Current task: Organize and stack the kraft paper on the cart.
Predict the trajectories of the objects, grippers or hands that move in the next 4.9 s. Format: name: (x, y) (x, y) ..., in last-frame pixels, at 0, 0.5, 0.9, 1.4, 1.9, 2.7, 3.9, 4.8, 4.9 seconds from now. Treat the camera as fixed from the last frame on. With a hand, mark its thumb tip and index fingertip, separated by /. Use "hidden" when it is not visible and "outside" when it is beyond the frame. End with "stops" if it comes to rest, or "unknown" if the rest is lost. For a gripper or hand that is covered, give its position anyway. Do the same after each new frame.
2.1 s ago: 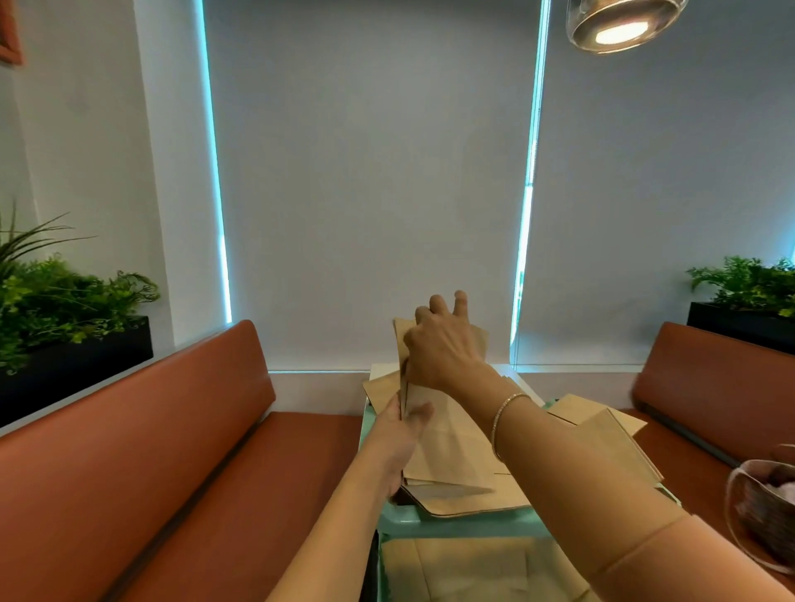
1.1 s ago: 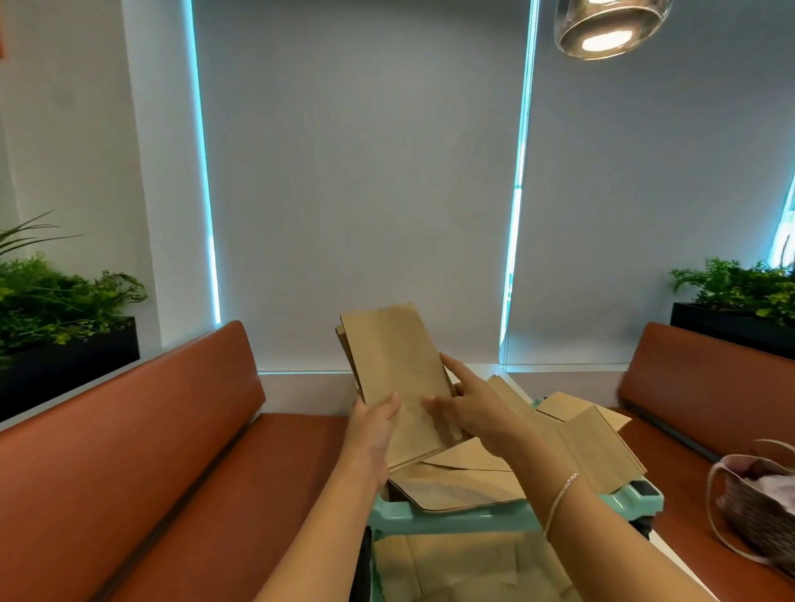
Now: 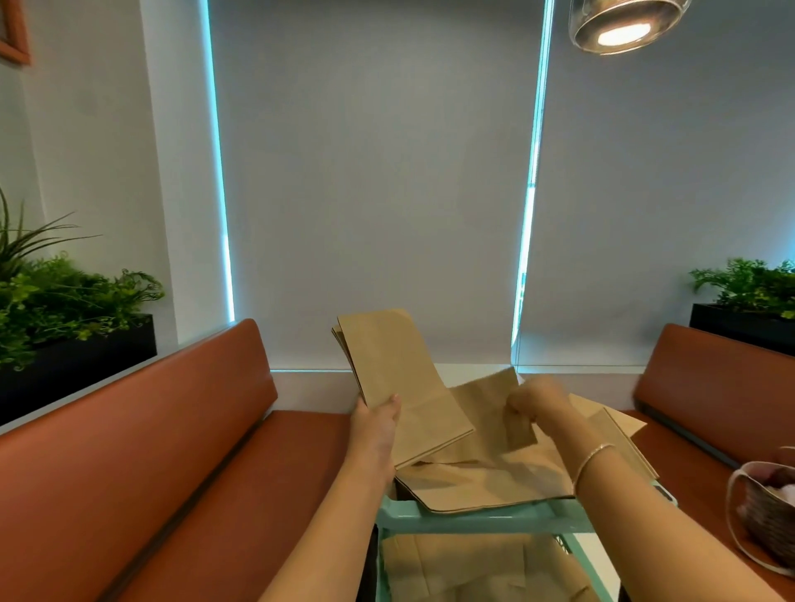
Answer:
stack of kraft paper bags: (401, 387) (400, 388) (411, 385) (414, 394) (419, 385) (390, 381) (395, 387) (420, 377) (431, 376)
kraft paper bag: (484, 420) (522, 335) (471, 402) (467, 412) (424, 385) (393, 382) hidden hidden hidden
kraft paper bag: (484, 482) (484, 482) (484, 482) (484, 482) (484, 482) (484, 482) (589, 377) (427, 378) (440, 377)
left hand: (401, 395)/(393, 381) (398, 395)/(390, 381) (416, 397)/(412, 387) (425, 384)/(422, 374) (412, 385)/(404, 375) (393, 391)/(382, 380) (399, 397)/(390, 388) (412, 379)/(402, 363) (421, 377)/(416, 363)
right hand: (511, 406)/(517, 406) (533, 267)/(518, 268) (456, 321)/(439, 325) (449, 322)/(442, 322) (451, 338)/(493, 319) (418, 424)/(468, 375) (559, 312)/(530, 309) (487, 399)/(476, 397) (481, 391)/(461, 402)

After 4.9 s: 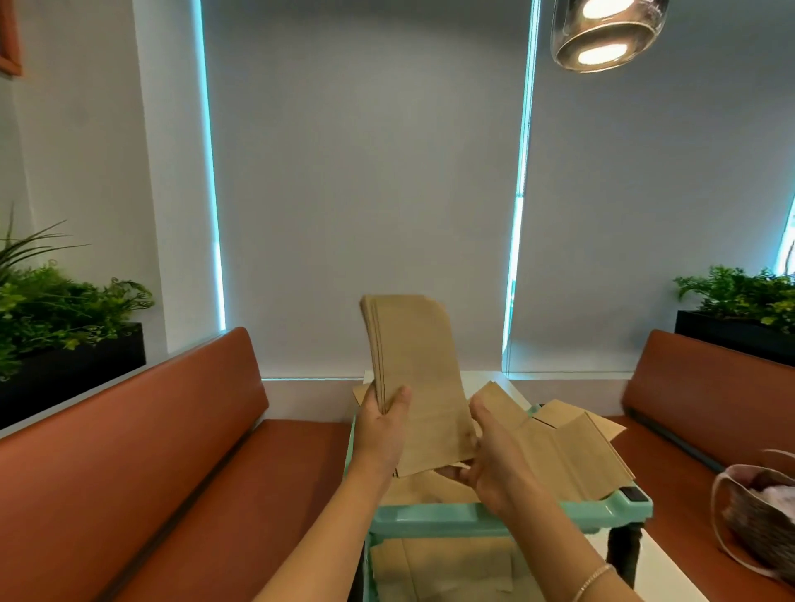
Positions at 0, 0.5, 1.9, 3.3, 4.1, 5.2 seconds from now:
stack of kraft paper bags: (417, 382) (430, 393) (400, 398) (384, 400) (398, 405) (425, 380)
kraft paper bag: (589, 456) (589, 456) (580, 464) (482, 328) (402, 403) (432, 381)
left hand: (408, 384)/(403, 370) (431, 305)/(416, 284) (404, 413)/(394, 405) (392, 401)/(393, 397) (407, 400)/(396, 392) (420, 337)/(412, 327)
right hand: (466, 396)/(447, 408) (447, 424)/(450, 411) (548, 474)/(547, 426) (507, 365)/(509, 371) (447, 417)/(445, 403) (427, 426)/(437, 412)

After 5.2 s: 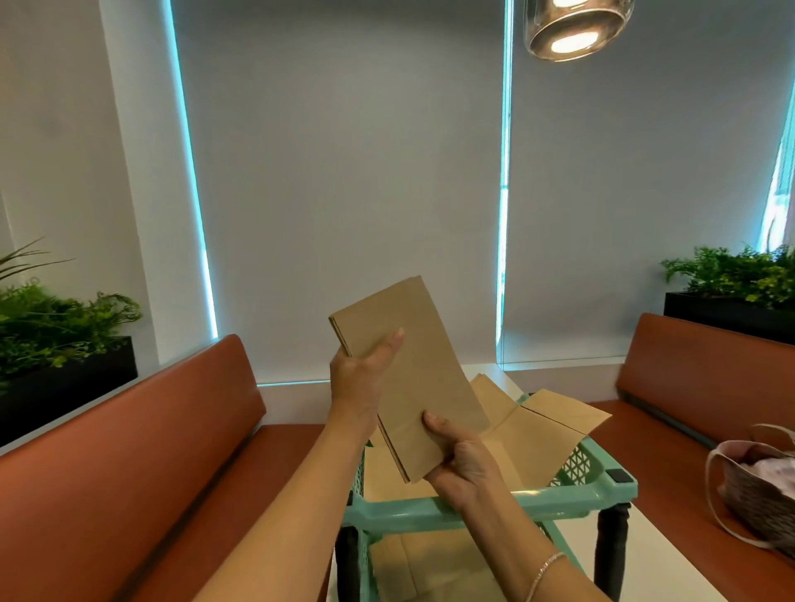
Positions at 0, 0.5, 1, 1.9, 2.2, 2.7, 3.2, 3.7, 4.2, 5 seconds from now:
stack of kraft paper bags: (409, 376) (369, 372) (367, 392) (375, 391) (353, 367) (383, 388) (380, 386) (393, 397) (390, 396) (379, 408)
kraft paper bag: (397, 482) (397, 482) (429, 474) (456, 391) (388, 401) (388, 385) (375, 381) (388, 396) (384, 396) hidden
kraft paper bag: (543, 437) (543, 437) (543, 437) (543, 437) (543, 437) (543, 437) (543, 437) (543, 437) (515, 424) (376, 391)
left hand: (402, 333)/(393, 324) (385, 384)/(376, 380) (371, 395)/(364, 396) (374, 391)/(373, 390) (365, 374)/(374, 376) (386, 388)/(382, 379) (384, 405)/(391, 398) (398, 405)/(395, 401) (393, 403)/(390, 400) (387, 388)/(383, 385)
right hand: (413, 421)/(423, 406) (411, 419)/(421, 412) (430, 453)/(446, 437) (452, 304)/(447, 312) (384, 374)/(377, 363) (412, 352)/(440, 350) (387, 373)/(416, 356) (465, 364)/(494, 357) (543, 376)/(542, 380) (434, 452)/(416, 446)

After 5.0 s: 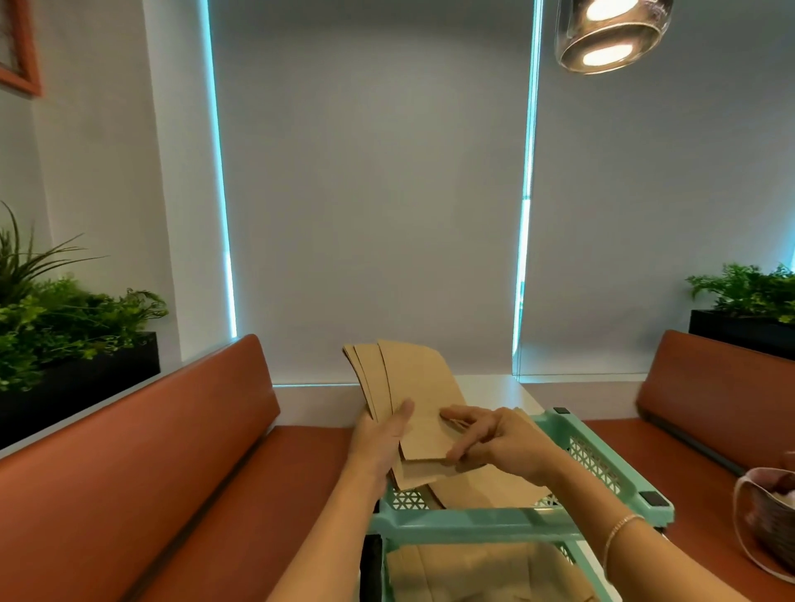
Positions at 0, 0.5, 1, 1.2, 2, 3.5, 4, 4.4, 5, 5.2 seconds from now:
stack of kraft paper bags: (405, 416) (422, 406) (420, 371) (444, 371) (433, 359) (411, 406) (395, 418) (405, 415) (426, 413) (423, 414)
kraft paper bag: (422, 400) (424, 403) (444, 368) hidden hidden hidden hidden hidden hidden hidden
kraft paper bag: (491, 487) (491, 487) (491, 487) (491, 487) (491, 487) (501, 364) (412, 395) (425, 388) (429, 413) (426, 414)
left hand: (414, 396)/(409, 393) (417, 401)/(415, 394) (422, 377)/(420, 371) (444, 346)/(432, 333) (455, 383)/(435, 366) (416, 422)/(401, 406) (378, 381)/(387, 386) (416, 410)/(401, 389) (420, 397)/(416, 387) (418, 405)/(410, 392)
right hand: (461, 463)/(444, 456) (422, 417)/(449, 375) (445, 397)/(442, 411) (456, 394)/(454, 395) (448, 384)/(452, 386) (537, 329)/(514, 313) (454, 440)/(448, 442) (458, 433)/(442, 418) (442, 416)/(452, 369) (435, 417)/(445, 379)

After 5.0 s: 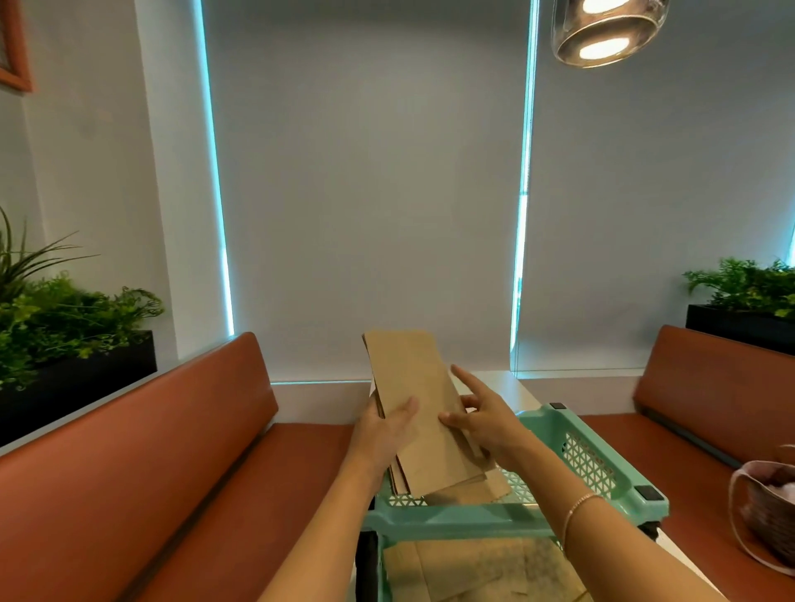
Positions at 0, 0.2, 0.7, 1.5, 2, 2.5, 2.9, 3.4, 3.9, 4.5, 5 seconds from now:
stack of kraft paper bags: (422, 410) (419, 411) (413, 409) (412, 412) (395, 392) (412, 401) (404, 400) (411, 403) (409, 405) (409, 407) (418, 413)
kraft paper bag: (425, 410) (422, 411) (420, 406) (468, 349) (410, 380) (415, 398) (406, 399) hidden hidden hidden hidden
kraft paper bag: (472, 490) (472, 490) (472, 490) (472, 490) (472, 490) (472, 490) (472, 490) (464, 485) (477, 361) (466, 429) (441, 415)
left hand: (416, 394)/(412, 383) (414, 402)/(406, 388) (405, 397)/(395, 385) (388, 387)/(392, 387) (376, 379)/(395, 383) (389, 387)/(383, 381) (385, 391)/(382, 381) (386, 393)/(379, 382) (388, 394)/(378, 383) (397, 395)/(393, 383) (430, 405)/(417, 382)
right hand: (438, 413)/(449, 365) (431, 413)/(441, 375) (447, 406)/(450, 401) (492, 350)/(487, 344) (394, 411)/(405, 434) (438, 407)/(454, 396) (414, 430)/(434, 414) (471, 454)/(487, 452) (512, 377)/(507, 373) (463, 351)/(456, 347) (418, 374)/(443, 325)

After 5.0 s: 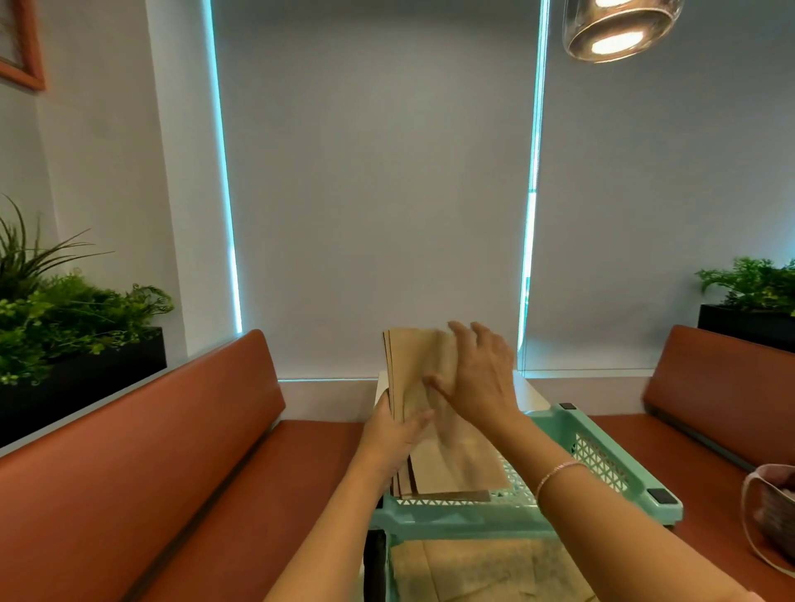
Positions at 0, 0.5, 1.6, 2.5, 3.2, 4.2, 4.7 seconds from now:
stack of kraft paper bags: (426, 412) (447, 377) (510, 459) (496, 452) (494, 443) (494, 450) (496, 423)
kraft paper bag: (453, 416) (462, 376) hidden hidden hidden hidden hidden
left hand: (438, 404)/(426, 380) (438, 375)/(423, 368) (460, 437)/(458, 407) (457, 431)/(427, 403) (447, 445)/(433, 418) (425, 450)/(407, 418) (434, 431)/(431, 424)
right hand: (427, 372)/(452, 324) (477, 414)/(481, 421) (534, 436)/(525, 406) (554, 449)/(541, 429) (546, 450)/(536, 430) (553, 454)/(544, 447) (569, 422)/(554, 413)

